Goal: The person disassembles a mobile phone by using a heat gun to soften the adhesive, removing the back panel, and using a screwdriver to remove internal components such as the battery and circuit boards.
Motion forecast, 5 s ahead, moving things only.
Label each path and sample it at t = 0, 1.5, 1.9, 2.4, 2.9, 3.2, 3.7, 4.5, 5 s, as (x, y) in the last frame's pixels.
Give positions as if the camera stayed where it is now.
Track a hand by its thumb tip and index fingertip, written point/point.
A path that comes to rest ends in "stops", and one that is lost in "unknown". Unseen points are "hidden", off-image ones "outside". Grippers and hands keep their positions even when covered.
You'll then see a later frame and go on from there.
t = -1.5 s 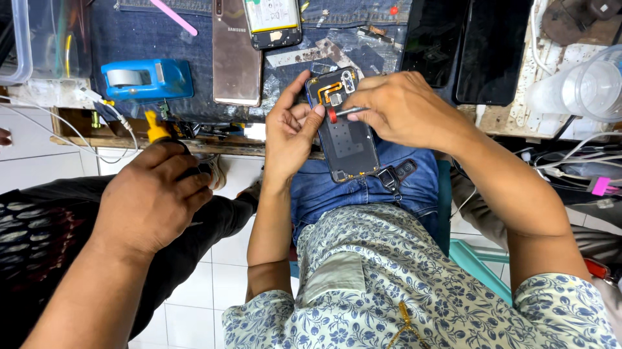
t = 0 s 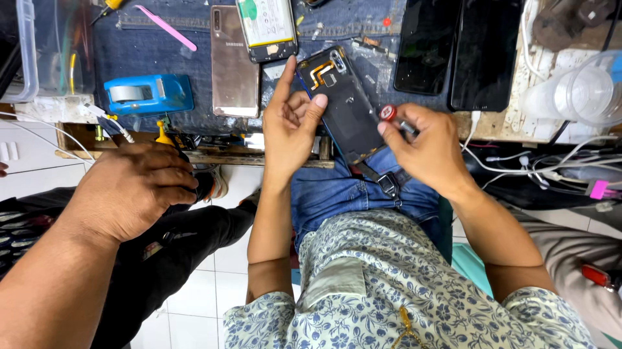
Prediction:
black phone back panel with orange flex cable: (340, 105) (377, 36) (385, 34) stops
precision screwdriver with red cap: (404, 125) (449, 80) (456, 60) (500, 60) (473, 73) (464, 87) (418, 119) (413, 124) (415, 129)
black phone with cartoon figure case: (426, 45) (426, 45) (470, 15) (510, 33) (522, 23) (517, 25) stops
left hand: (323, 100)/(291, 57) (356, 98)/(346, 70) (358, 100)/(347, 73) (358, 99)/(347, 73) (343, 113)/(332, 92) (297, 127)/(284, 112) (319, 94)/(318, 78) (334, 89)/(337, 78) (336, 95)/(339, 76)
right hand: (381, 125)/(385, 119) (423, 79)/(454, 46) (439, 60)/(479, 21) (511, 77)/(536, 24) (480, 66)/(508, 31) (462, 70)/(496, 41) (412, 101)/(421, 89) (409, 105)/(417, 89) (408, 109)/(417, 94)

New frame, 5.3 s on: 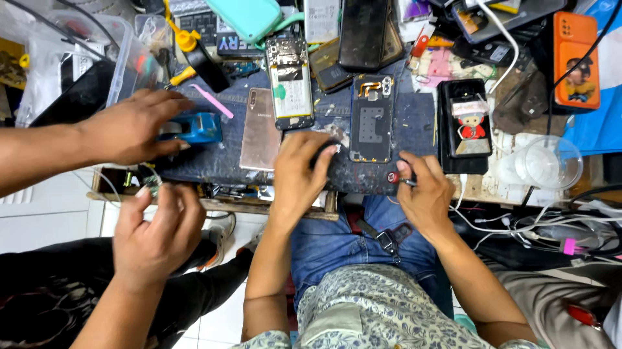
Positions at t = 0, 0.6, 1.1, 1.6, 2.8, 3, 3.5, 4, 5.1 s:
precision screwdriver with red cap: (406, 181) hidden hidden (435, 167) (411, 166) (413, 154) (413, 145) (417, 150) (364, 162)
opened phone with exposed battery: (290, 82) (290, 82) (290, 82) (290, 82) (299, 122) (306, 125) (315, 130) (311, 194) (322, 202)
left hand: (331, 147)/(328, 135) (119, 177)/(114, 126) (181, 153)/(164, 135) (313, 156)/(314, 149) (285, 124)/(305, 105) (280, 121)/(325, 110) (286, 122)/(332, 116) (314, 192)/(315, 172) (323, 200)/(322, 185)
right hand: (404, 166)/(404, 152) (486, 179)/(483, 163) (478, 181)/(478, 166) (416, 155)/(421, 147) (401, 146)/(406, 139) (399, 143)/(403, 135) (390, 146)/(396, 139) (412, 150)/(433, 125) (360, 167)/(369, 141)

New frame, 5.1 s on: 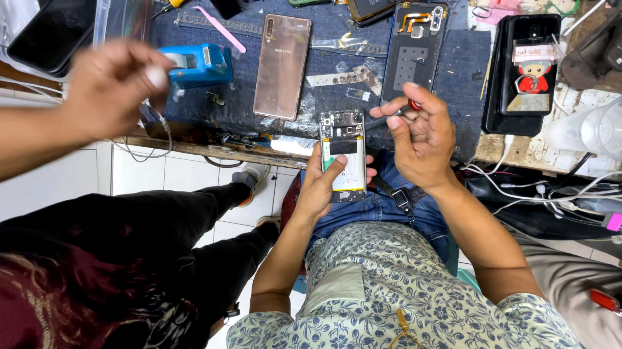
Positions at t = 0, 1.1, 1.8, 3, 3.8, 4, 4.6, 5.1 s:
precision screwdriver with red cap: (398, 112) (403, 98) (406, 101) (413, 103) (404, 104) (403, 101) (398, 104) (393, 108)
opened phone with exposed battery: (343, 156) (340, 159) (341, 157) (339, 160) (341, 162) (341, 162) (348, 169) (342, 157)
left hand: (343, 154)/(343, 138) (340, 156)/(348, 142) (340, 154)/(348, 141) (340, 158)/(348, 144) (340, 160)/(347, 148) (341, 159)/(348, 146) (344, 164)/(351, 150) (342, 156)/(348, 142)
right hand: (392, 119)/(409, 87) (395, 105)/(418, 68) (401, 105)/(425, 69) (410, 106)/(435, 77) (395, 103)/(419, 62) (395, 105)/(417, 66) (384, 110)/(396, 74) (374, 105)/(379, 79)

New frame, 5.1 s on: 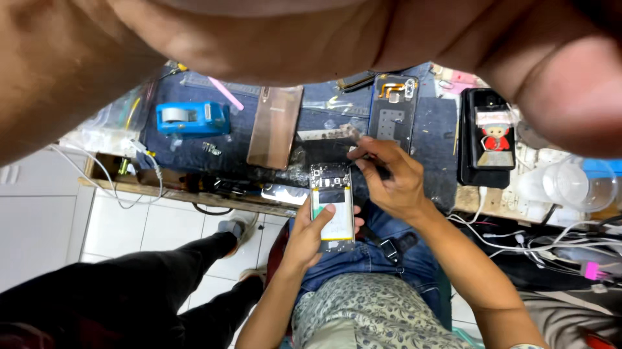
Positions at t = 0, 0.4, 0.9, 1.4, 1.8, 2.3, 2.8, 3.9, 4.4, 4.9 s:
precision screwdriver with red cap: (377, 165) (376, 166) (416, 162) (391, 208) (389, 231) (406, 215) (403, 215) (436, 250) (438, 252) (439, 258)
opened phone with exposed battery: (331, 207) (330, 207) (340, 193) (356, 201) (358, 221) (355, 200) (354, 201) (371, 216) (374, 219) (375, 210)
left hand: (332, 205)/(338, 191) (332, 205)/(340, 193) (311, 184)/(355, 182) (360, 217)/(353, 164) (370, 246)/(352, 180) (378, 233)/(346, 163) (377, 237)/(347, 165) (352, 214)/(389, 197) (355, 218)/(389, 198) (366, 229)/(375, 186)
right hand: (360, 160)/(363, 140) (353, 160)/(359, 140) (409, 164)/(425, 125) (359, 219)/(372, 172) (368, 237)/(372, 194) (375, 213)/(375, 208) (372, 211)/(372, 211) (408, 243)/(415, 236) (408, 243)/(416, 237) (413, 251)/(418, 243)

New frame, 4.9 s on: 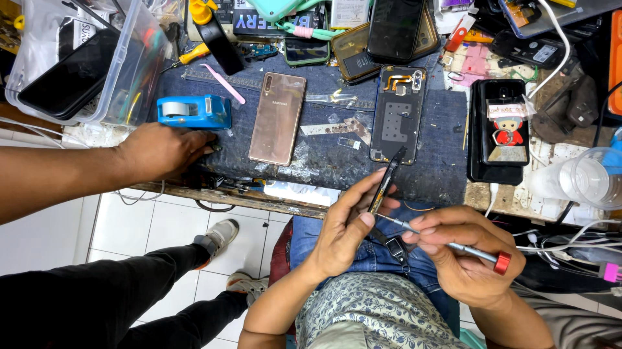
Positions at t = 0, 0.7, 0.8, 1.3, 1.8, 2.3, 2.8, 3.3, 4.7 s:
precision screwdriver with red cap: (447, 242) (454, 249) (453, 248) (438, 255) (439, 254) (440, 256) (438, 257) (437, 256) (437, 173)
opened phone with exposed battery: (381, 197) (370, 207) (373, 204) (367, 194) (368, 194) (369, 195) (368, 194) (369, 192) (359, 193)
left hand: (372, 216)/(381, 173) (374, 213)/(370, 167) (376, 214)/(365, 165) (381, 217)/(352, 165) (382, 218)/(353, 166) (383, 220)/(356, 167) (384, 218)/(356, 166) (381, 214)/(356, 164) (353, 199)/(370, 174)
right hand: (421, 237)/(426, 228) (419, 242)/(429, 233) (413, 233)/(425, 221) (396, 231)/(411, 224) (396, 230)/(412, 224) (397, 233)/(414, 226) (394, 230)/(411, 226) (392, 225)/(408, 223) (444, 176)/(465, 170)

